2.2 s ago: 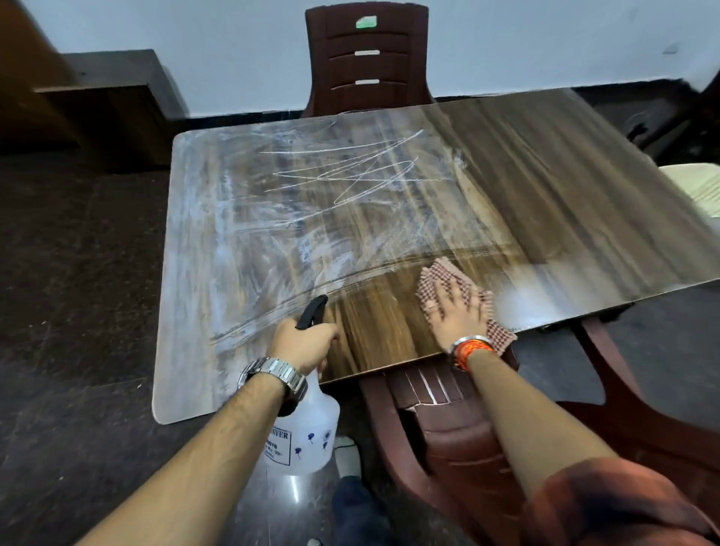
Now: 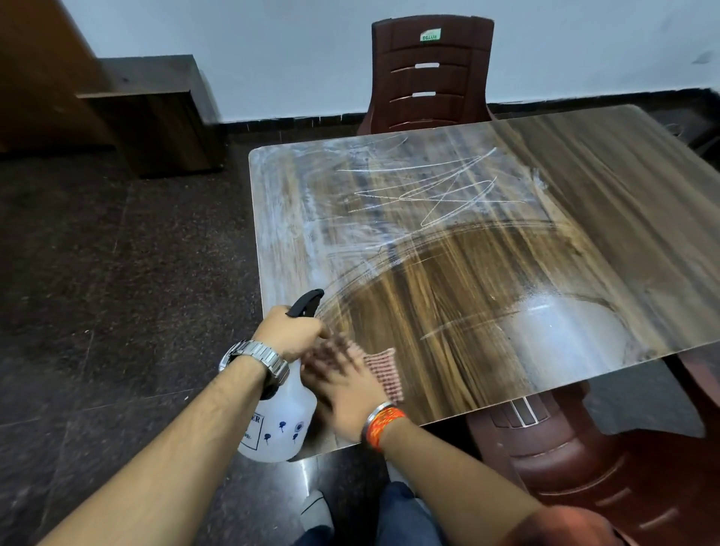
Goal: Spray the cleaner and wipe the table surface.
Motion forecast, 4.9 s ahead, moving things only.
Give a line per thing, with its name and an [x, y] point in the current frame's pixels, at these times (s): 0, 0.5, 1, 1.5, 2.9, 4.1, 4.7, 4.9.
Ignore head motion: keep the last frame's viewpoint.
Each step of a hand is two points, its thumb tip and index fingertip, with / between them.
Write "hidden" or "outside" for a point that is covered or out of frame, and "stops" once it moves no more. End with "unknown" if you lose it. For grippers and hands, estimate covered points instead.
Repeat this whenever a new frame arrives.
white spray bottle with black nozzle: [279, 403] [278, 412] [277, 341] [222, 276] [235, 139] [236, 133] [268, 177] [262, 171]
red and white checkered cloth: [360, 371] [500, 343] [420, 317] [365, 291] [291, 193] [307, 299] [342, 434] [327, 381]
left hand: [328, 334]/[318, 326] [335, 339]/[315, 343] [322, 282]/[304, 282] [290, 244]/[267, 236] [279, 140]/[277, 136] [273, 152]/[265, 145] [308, 198]/[303, 193] [303, 192]/[298, 187]
right hand: [310, 401]/[303, 366] [468, 327]/[487, 311] [386, 312]/[399, 291] [339, 275]/[362, 263] [249, 183]/[273, 166] [307, 278]/[332, 289] [350, 407]/[372, 436] [340, 346]/[366, 362]

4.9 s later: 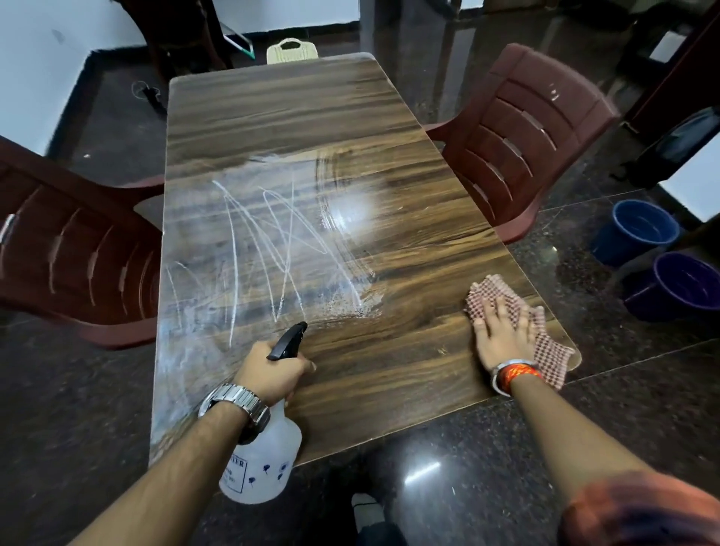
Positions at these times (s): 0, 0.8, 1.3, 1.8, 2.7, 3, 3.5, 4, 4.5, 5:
white spray bottle with black nozzle: [263, 439] outside outside [45, 418] [80, 293] [78, 259] [116, 218] [125, 226] [117, 240] [120, 256]
red and white checkered cloth: [515, 326] [240, 412] [179, 442] [190, 336] [188, 240] [187, 205] [223, 159] [332, 174] [230, 202] [293, 221]
left hand: [311, 365]/[303, 373] [88, 463]/[95, 467] [65, 439]/[63, 445] [108, 331]/[101, 345] [124, 244]/[115, 249] [124, 218]/[111, 216] [153, 183]/[147, 183] [168, 194]/[161, 192] [166, 204]/[162, 209] [174, 221]/[170, 225]
right hand: [479, 319]/[486, 298] [196, 428]/[209, 391] [139, 481]/[136, 443] [150, 362]/[153, 332] [154, 252]/[163, 235] [161, 212]/[166, 195] [199, 162]/[207, 152] [308, 167]/[327, 162] [199, 211]/[212, 201] [266, 220]/[282, 208]

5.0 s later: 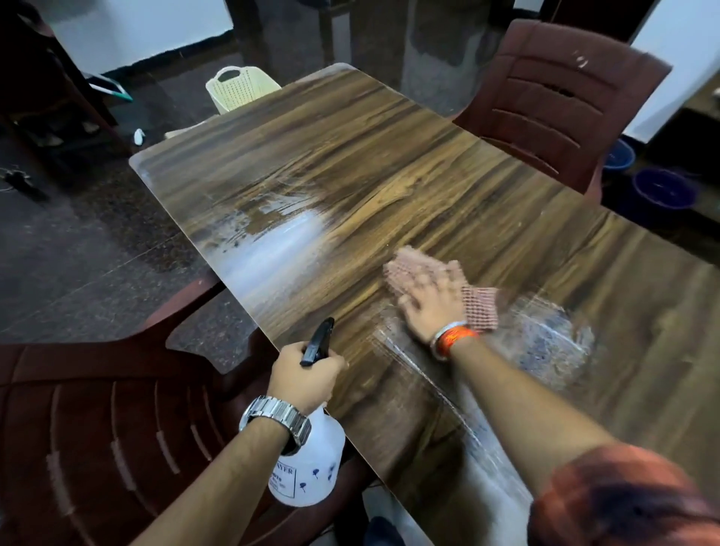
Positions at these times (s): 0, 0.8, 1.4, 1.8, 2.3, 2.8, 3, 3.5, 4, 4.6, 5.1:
white spray bottle with black nozzle: [307, 445] [342, 425] [350, 441] [362, 440] [365, 419] [343, 415] [353, 404] [388, 441] [374, 533] outside outside
red and white checkered cloth: [436, 287] [539, 333] [449, 404] [599, 349] [429, 318] [410, 270] [476, 236] [515, 308] [612, 395] outside [494, 539]
left hand: [341, 358]/[336, 366] [394, 341]/[369, 354] [428, 374]/[408, 374] [434, 382]/[420, 383] [427, 358]/[415, 355] [395, 344]/[381, 348] [407, 335]/[393, 340] [450, 375]/[429, 377] [448, 456]/[432, 458] outside outside
right hand: [403, 299]/[404, 275] [498, 323]/[510, 302] [414, 432]/[405, 395] [557, 336]/[567, 318] [392, 352]/[390, 329] [379, 282]/[380, 261] [445, 238]/[456, 222] [481, 322]/[477, 303] [568, 393]/[569, 363] outside/[452, 529] outside/[441, 494]

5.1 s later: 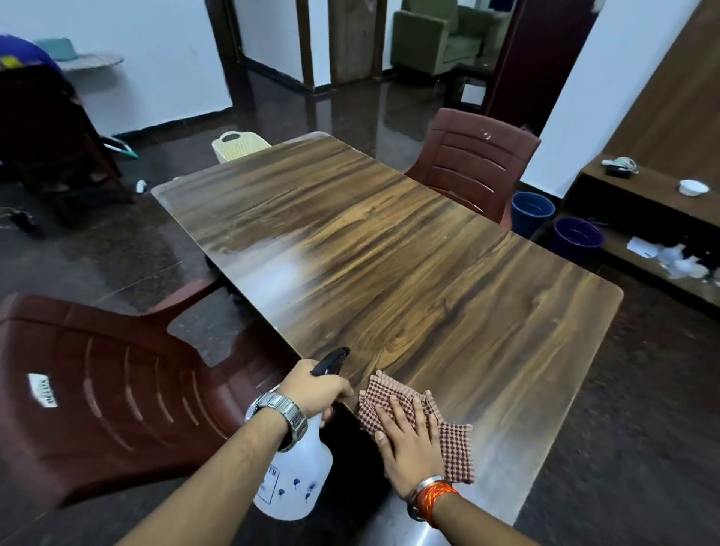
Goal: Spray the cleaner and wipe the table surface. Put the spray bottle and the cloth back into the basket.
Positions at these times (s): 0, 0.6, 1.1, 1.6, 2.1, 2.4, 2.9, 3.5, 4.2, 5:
white spray bottle with black nozzle: [292, 462] [178, 382] outside [13, 170] [99, 121] [144, 105] [203, 114] [234, 135] [228, 136] [228, 136]
red and white checkered cloth: [413, 423] [324, 352] [123, 227] [111, 168] [157, 130] [187, 121] [235, 130] [257, 157] [247, 150] [241, 155]
left hand: [349, 391]/[338, 395] [242, 324]/[231, 331] [33, 207]/[11, 203] [52, 151]/[48, 144] [124, 120]/[123, 110] [162, 108]/[167, 99] [213, 120]/[219, 114] [241, 142]/[248, 136] [223, 143]/[230, 141] [189, 184]/[191, 179]
right hand: [378, 428]/[379, 401] [290, 357]/[293, 340] [119, 203]/[127, 196] [110, 152]/[115, 148] [156, 118]/[162, 116] [187, 111]/[195, 108] [234, 127]/[240, 125] [254, 154]/[261, 155] [239, 147]/[245, 151] [204, 199]/[216, 203]

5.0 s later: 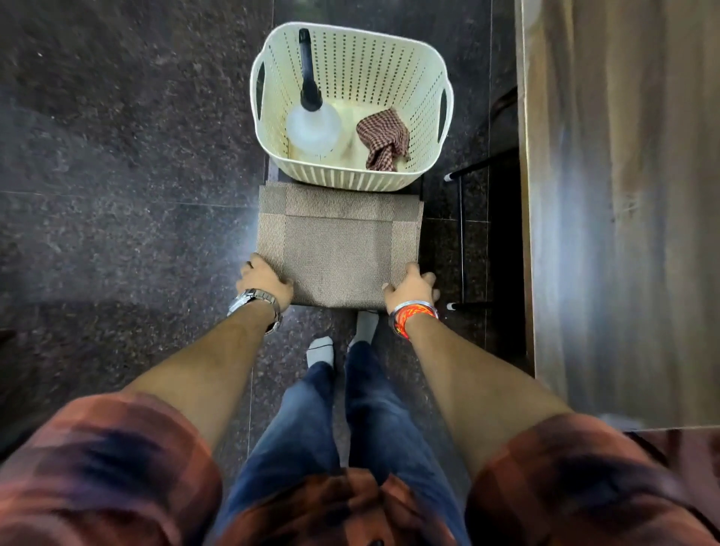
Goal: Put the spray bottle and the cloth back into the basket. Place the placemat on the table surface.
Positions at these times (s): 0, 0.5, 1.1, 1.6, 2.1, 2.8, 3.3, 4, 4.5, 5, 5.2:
grey-brown woven placemat: [340, 245] [349, 240] outside outside outside outside outside outside outside stops
left hand: [289, 280]/[254, 262] [307, 260]/[296, 248] outside outside outside outside outside outside outside outside outside
right hand: [389, 287]/[405, 272] [390, 272]/[411, 237] outside outside outside outside outside outside outside outside outside

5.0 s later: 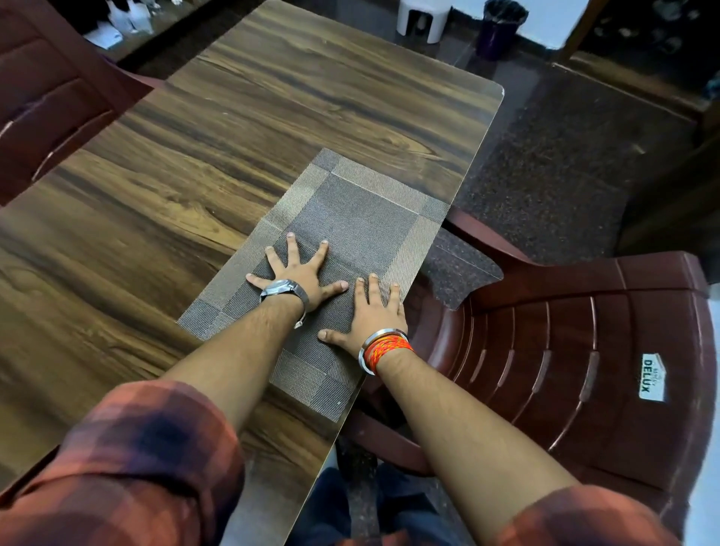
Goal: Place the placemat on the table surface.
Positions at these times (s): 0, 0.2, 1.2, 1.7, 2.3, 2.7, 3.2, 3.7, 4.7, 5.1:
grey-brown woven placemat: [321, 272] [319, 273] [322, 270] [324, 271] [335, 238] stops
left hand: [351, 283]/[326, 242] [351, 281]/[326, 242] [345, 297]/[322, 255] [345, 296]/[323, 256] [269, 301]/[239, 260] outside outside outside outside outside
right hand: [319, 333]/[362, 276] [319, 331]/[361, 273] [324, 331]/[364, 277] [326, 330]/[365, 276] [286, 322]/[315, 266] [56, 540]/[53, 448] outside outside outside outside

